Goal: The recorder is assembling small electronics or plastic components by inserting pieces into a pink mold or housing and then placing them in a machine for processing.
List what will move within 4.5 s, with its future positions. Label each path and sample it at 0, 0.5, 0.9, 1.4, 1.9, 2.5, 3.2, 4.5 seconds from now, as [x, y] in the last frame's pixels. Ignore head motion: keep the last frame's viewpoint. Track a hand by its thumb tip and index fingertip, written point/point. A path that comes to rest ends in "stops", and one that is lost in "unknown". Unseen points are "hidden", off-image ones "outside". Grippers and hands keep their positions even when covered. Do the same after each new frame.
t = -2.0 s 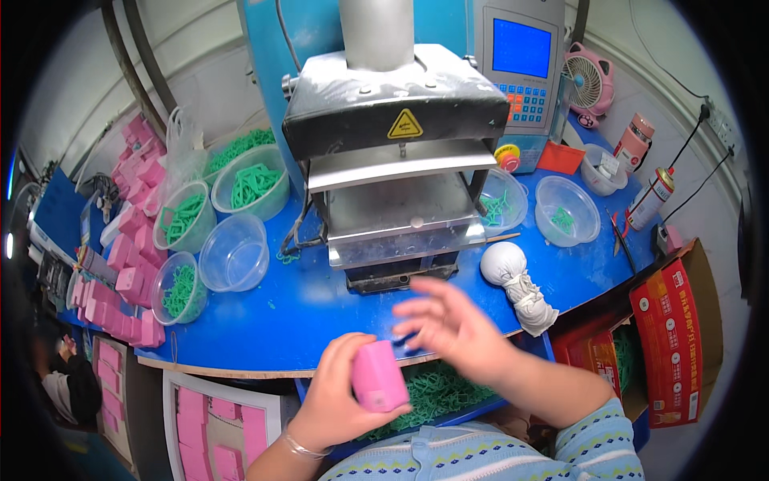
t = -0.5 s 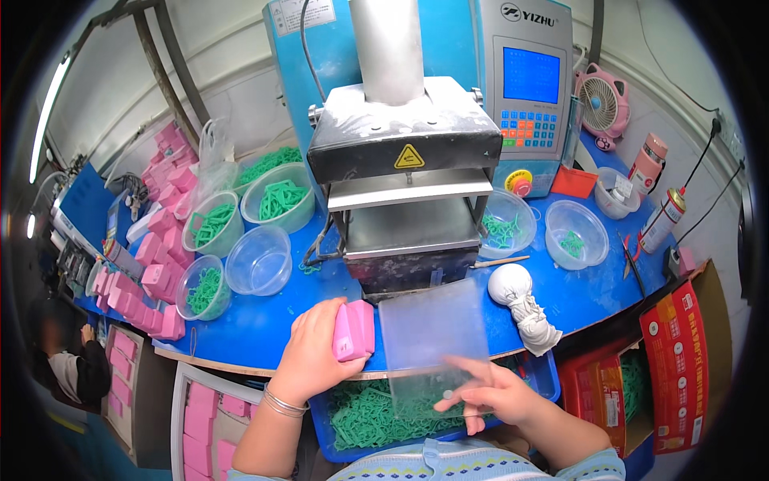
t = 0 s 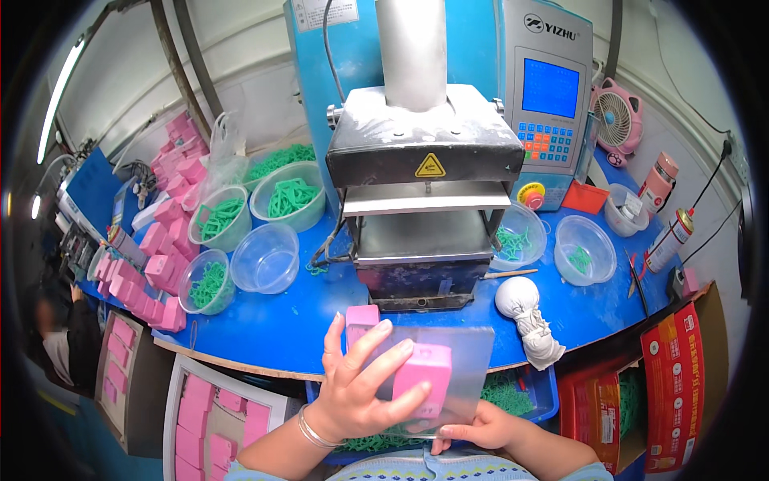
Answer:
pink rubber mold block: [423, 378] [414, 349] [446, 291] [420, 189] hidden hidden hidden hidden
pink rubber mold block: [362, 325] [362, 325] [355, 333] [365, 331] [372, 392] [222, 417] [230, 404] [230, 404]
clear plastic plate: [440, 380] [427, 371] [434, 365] [422, 241] [423, 252] stops
pink split mold with hole: [223, 450] [223, 450] [223, 450] [223, 450] [223, 450] [221, 443] [218, 435] [387, 365]
left hand: [420, 396]/[421, 380] [427, 387]/[425, 353] [376, 351]/[350, 313] [391, 353]/[360, 315] [396, 411]/[373, 368] [242, 424]/[214, 410] [234, 440]/[220, 432] [338, 363]/[355, 358]
right hand: [443, 431]/[419, 405] [444, 420]/[421, 392] [516, 410]/[461, 371] [526, 240]/[484, 240] [513, 244]/[478, 276] [527, 229]/[504, 248] [448, 314]/[444, 333] [451, 333]/[452, 349]

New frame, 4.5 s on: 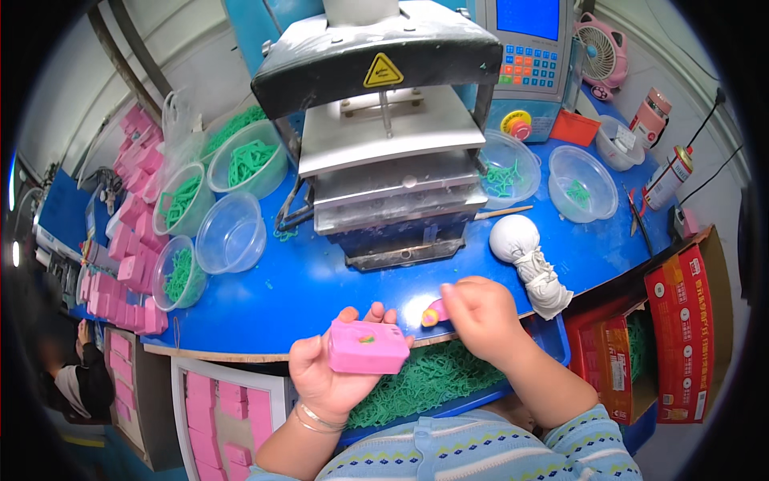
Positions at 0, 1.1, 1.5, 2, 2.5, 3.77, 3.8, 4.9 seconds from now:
pink split mold with hole: [367, 348] [313, 351] [346, 357] [349, 356] [368, 356] [360, 352] [356, 350] [336, 318]
small green molded piece: hidden [314, 345] [357, 375] [361, 358] hidden [392, 353] [397, 350] [400, 389]
left hand: [319, 343]/[337, 333] [261, 318]/[328, 333] [307, 318]/[353, 318] [309, 317]/[358, 320] [391, 375]/[379, 312] [313, 344]/[358, 301] [308, 346]/[355, 301] [385, 385]/[395, 383]
right hand: [444, 289]/[447, 306] [378, 394]/[394, 366] [374, 387]/[354, 367] [393, 339]/[388, 328] [375, 363]/[384, 355] [400, 358]/[399, 347] [405, 354]/[405, 342] [398, 375]/[382, 361]

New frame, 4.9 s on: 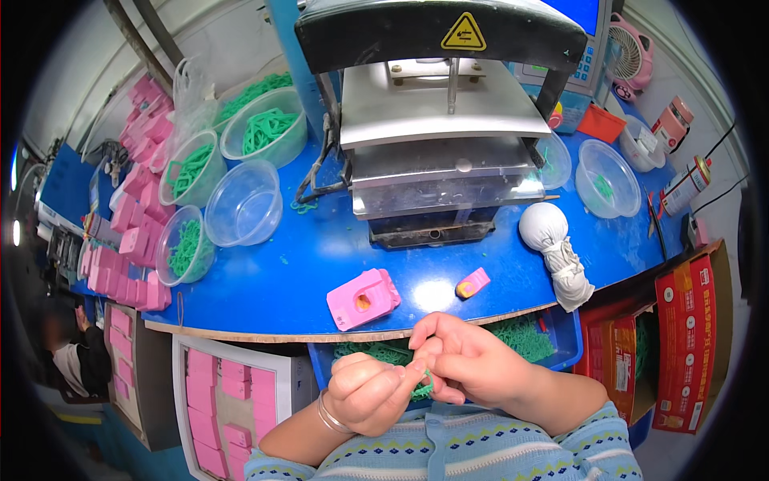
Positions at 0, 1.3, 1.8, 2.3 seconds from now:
small green molded piece: [427, 376] [415, 359] stops
right hand: [426, 361]/[408, 345] [429, 367]/[422, 357] stops

